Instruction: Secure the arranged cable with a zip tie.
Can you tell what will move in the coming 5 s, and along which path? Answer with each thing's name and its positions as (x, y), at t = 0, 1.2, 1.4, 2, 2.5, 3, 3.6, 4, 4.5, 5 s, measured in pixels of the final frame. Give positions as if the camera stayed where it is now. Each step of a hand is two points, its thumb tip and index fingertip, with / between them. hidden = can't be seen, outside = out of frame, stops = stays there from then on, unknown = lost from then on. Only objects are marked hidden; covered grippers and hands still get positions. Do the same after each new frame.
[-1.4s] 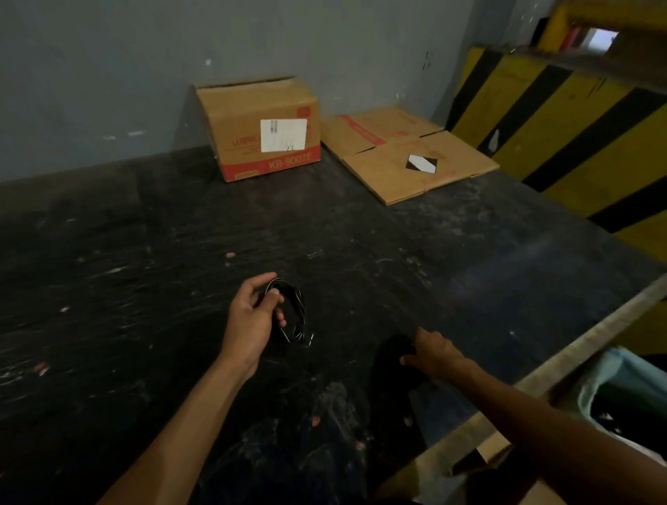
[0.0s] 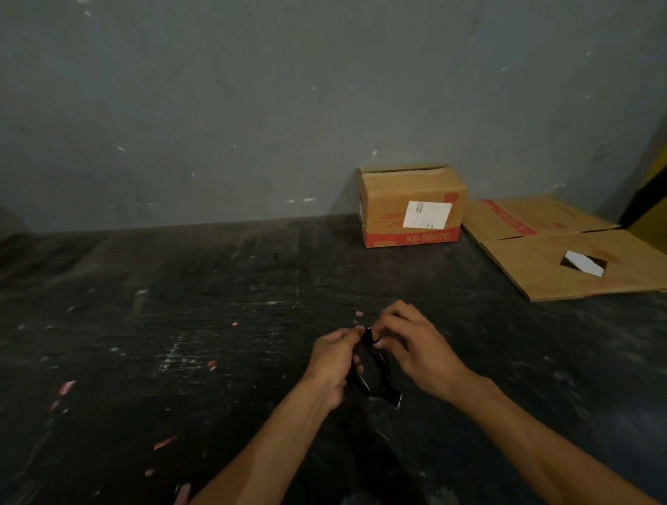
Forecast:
coiled black cable: (373, 370) (366, 345) (372, 346) (380, 365) (380, 365) (371, 365) (373, 383) (371, 381) (370, 386) (377, 381)
thin zip tie: hidden (372, 322) (376, 327) (387, 340) (377, 330) (374, 339) (367, 336) (377, 352) (384, 363) (392, 353)
left hand: (361, 329)/(372, 334) (357, 319)/(353, 310) (365, 326)/(365, 317) (379, 347)/(385, 334) (388, 364)/(386, 340) (372, 365)/(376, 350) (371, 361)/(372, 343) (372, 373)/(375, 356) (372, 378)/(366, 360) (365, 379)/(365, 359)
right hand: (378, 341)/(373, 338) (382, 346)/(378, 350) (378, 359)/(378, 365) (381, 357)/(371, 354) (389, 354)/(395, 351) (389, 360)/(386, 343) (391, 392)/(380, 360) (384, 369)/(384, 363) (380, 371)/(381, 352) (396, 350)/(396, 350)

